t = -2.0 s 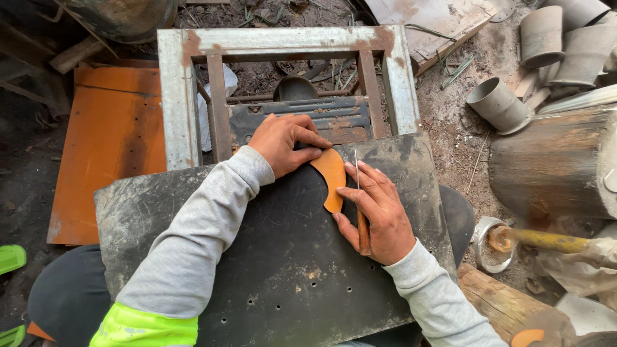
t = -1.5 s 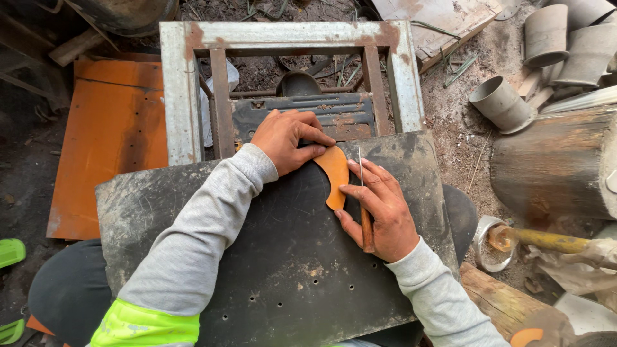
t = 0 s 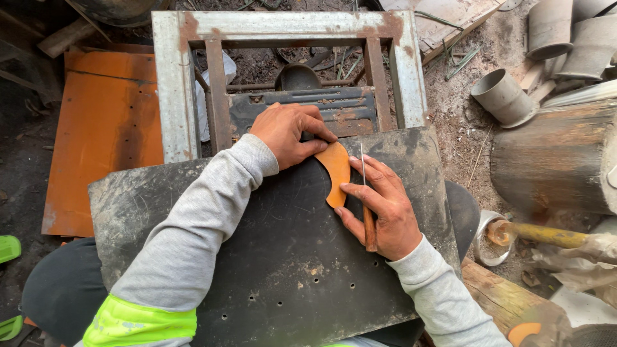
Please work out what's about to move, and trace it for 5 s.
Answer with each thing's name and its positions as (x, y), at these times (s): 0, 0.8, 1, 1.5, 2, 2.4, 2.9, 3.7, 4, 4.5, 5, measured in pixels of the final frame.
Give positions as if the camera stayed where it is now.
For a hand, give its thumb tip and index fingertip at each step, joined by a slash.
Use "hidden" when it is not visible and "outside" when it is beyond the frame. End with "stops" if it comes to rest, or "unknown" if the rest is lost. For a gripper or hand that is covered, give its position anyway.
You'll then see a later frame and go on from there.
wooden-handled scriber: (367, 210) (368, 210) (368, 210) (366, 210) (368, 209) (368, 208) (413, 151) (395, 145) (396, 147) (381, 169) (386, 196)
left hand: (325, 146)/(332, 139) (326, 147)/(332, 140) (326, 148)/(332, 141) (319, 189)/(337, 169) (331, 198)/(338, 171) (335, 200)/(340, 168) (337, 205)/(337, 166) (332, 210)/(338, 166) stops
right hand: (340, 210)/(344, 186) (342, 211)/(345, 187) (342, 211)/(345, 187) (341, 211)/(346, 186) (342, 210)/(348, 187) (347, 206)/(350, 181) (401, 134)/(377, 143) (364, 139)/(357, 138) (364, 141)/(354, 138) (357, 153)/(350, 147) (366, 175)/(359, 169)

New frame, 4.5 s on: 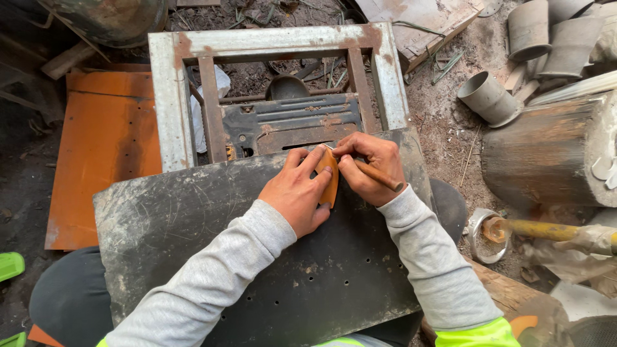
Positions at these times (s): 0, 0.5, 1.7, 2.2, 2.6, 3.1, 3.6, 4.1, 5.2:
curved orange template: (332, 175) (329, 174) (330, 179) (325, 162) (312, 151) (311, 151) (311, 152) (313, 152) (326, 167)
wooden-handled scriber: (369, 171) (374, 196) (362, 259) (420, 147) (333, 104) (332, 105) (330, 105) (329, 104) (350, 158)
left hand: (323, 210)/(326, 171) (321, 210)/(326, 171) (319, 200)/(324, 175) (320, 192)/(322, 170) (327, 192)/(320, 177) (328, 192)/(320, 175) (327, 192)/(320, 174) (328, 191)/(321, 175) (327, 208)/(312, 146)
right hand: (346, 156)/(338, 151) (354, 177)/(348, 171) (342, 235)/(337, 226) (378, 151)/(374, 150) (313, 127)/(315, 127) (311, 128)/(312, 133) (310, 129)/(311, 135) (309, 131)/(313, 133) (331, 176)/(329, 177)

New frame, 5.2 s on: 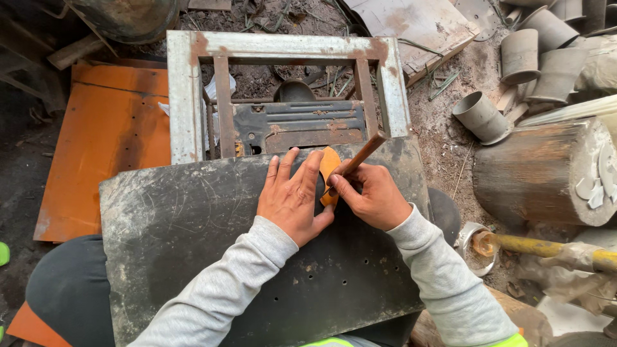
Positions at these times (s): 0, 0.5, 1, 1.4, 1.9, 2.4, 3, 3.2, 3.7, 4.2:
curved orange template: (331, 171) (328, 169) (327, 180) (330, 176) (245, 201) (202, 206) (345, 194) (345, 194) (345, 180) (345, 175)
wooden-handled scriber: (354, 163) (349, 160) (341, 148) (382, 177) (459, 227) (436, 241) (424, 237) (365, 215) (349, 219) (348, 209)
scratched black metal sheet: (270, 245) (270, 245) (270, 245) (270, 245) (265, 244) (261, 245) (273, 250) (273, 250) (271, 238) (236, 250)
left hand: (329, 211)/(318, 149) (329, 211)/(315, 151) (329, 209)/(313, 149) (329, 208)/(312, 150) (259, 237)/(228, 194) (214, 242)/(179, 198) (323, 172)/(318, 172) (330, 168)/(327, 160) (113, 206)/(99, 201) (66, 223)/(55, 220)
right hand: (335, 179)/(332, 181) (332, 178)/(331, 180) (327, 164)/(329, 161) (349, 169)/(343, 163) (438, 200)/(434, 186) (426, 215)/(420, 200) (399, 212)/(399, 197) (353, 200)/(363, 183) (337, 210)/(347, 192) (333, 202)/(349, 183)

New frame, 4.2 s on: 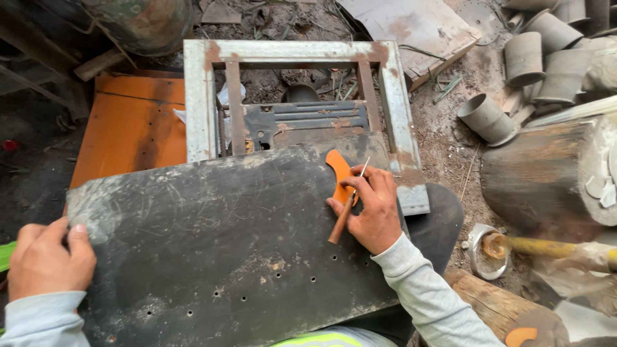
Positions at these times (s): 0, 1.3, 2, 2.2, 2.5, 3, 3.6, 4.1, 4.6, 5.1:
curved orange template: (342, 175) (326, 168) stops
wooden-handled scriber: (346, 208) (330, 205) (330, 207) (330, 206) (329, 206) (330, 206) (328, 206) (342, 208) (373, 160) (364, 157)
left hand: (78, 229)/(68, 227) (310, 148)/(319, 139) (311, 147)/(318, 140) (311, 147)/(318, 140) (311, 147)/(318, 140) (310, 145)/(318, 141) (305, 188)/(314, 164) (317, 191)/(319, 175) (319, 199)/(323, 171) (323, 199)/(324, 171)
right hand: (331, 201)/(346, 182) (318, 199)/(323, 176) (316, 199)/(322, 176) (315, 198)/(322, 176) (315, 198)/(321, 177) (315, 199)/(321, 179) (316, 199)/(321, 178) (334, 196)/(328, 173) (346, 148)/(342, 145) (336, 147)/(334, 143)

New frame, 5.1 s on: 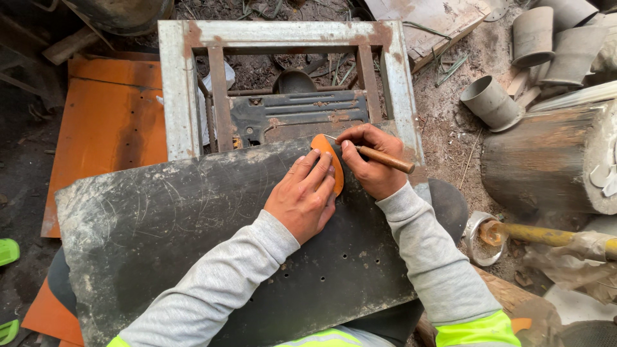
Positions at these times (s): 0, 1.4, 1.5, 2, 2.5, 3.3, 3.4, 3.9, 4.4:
curved orange template: (334, 164) (334, 164) (334, 165) (334, 165) (333, 168) (333, 167) (332, 162) (322, 149) (322, 149)
wooden-handled scriber: (374, 154) (373, 189) (374, 204) (382, 243) (362, 239) (425, 197) (416, 177) (336, 101) (337, 98)
left hand: (328, 198)/(330, 169) (329, 197)/(330, 171) (328, 196)/(331, 169) (330, 196)/(331, 168) (316, 185)/(322, 180) (322, 187)/(325, 176) (331, 191)/(331, 176) (338, 192)/(335, 176) (338, 191)/(335, 175)
right hand: (344, 143)/(341, 138) (349, 168)/(349, 163) (353, 180)/(353, 174) (360, 220)/(358, 214) (338, 218)/(337, 210) (386, 181)/(383, 171) (383, 161)/(379, 152) (315, 120)/(318, 124) (315, 118)/(319, 123)

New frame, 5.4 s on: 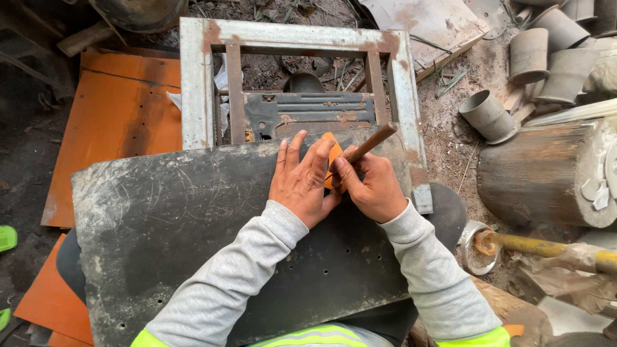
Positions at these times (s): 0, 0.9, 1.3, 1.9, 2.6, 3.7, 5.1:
curved orange template: (335, 157) (336, 165) (328, 177) (323, 202) (303, 166) (364, 204) (349, 165)
wooden-handled scriber: (362, 150) (378, 159) (417, 199) (442, 242) (420, 235) (399, 230) (369, 202)
scratched black metal sheet: (249, 241) (249, 241) (249, 241) (243, 242) (236, 234) (219, 217) (230, 238)
left hand: (334, 191)/(330, 138) (337, 187)/(322, 136) (311, 198)/(323, 164) (295, 249)/(287, 210) (294, 196)/(294, 176) (69, 268)/(32, 260) (324, 138)/(332, 131)
right hand: (339, 162)/(336, 165) (348, 153)/(340, 147) (391, 182)/(384, 173) (425, 218)/(418, 203) (406, 210)/(400, 198) (381, 204)/(379, 202) (349, 199)/(354, 169)

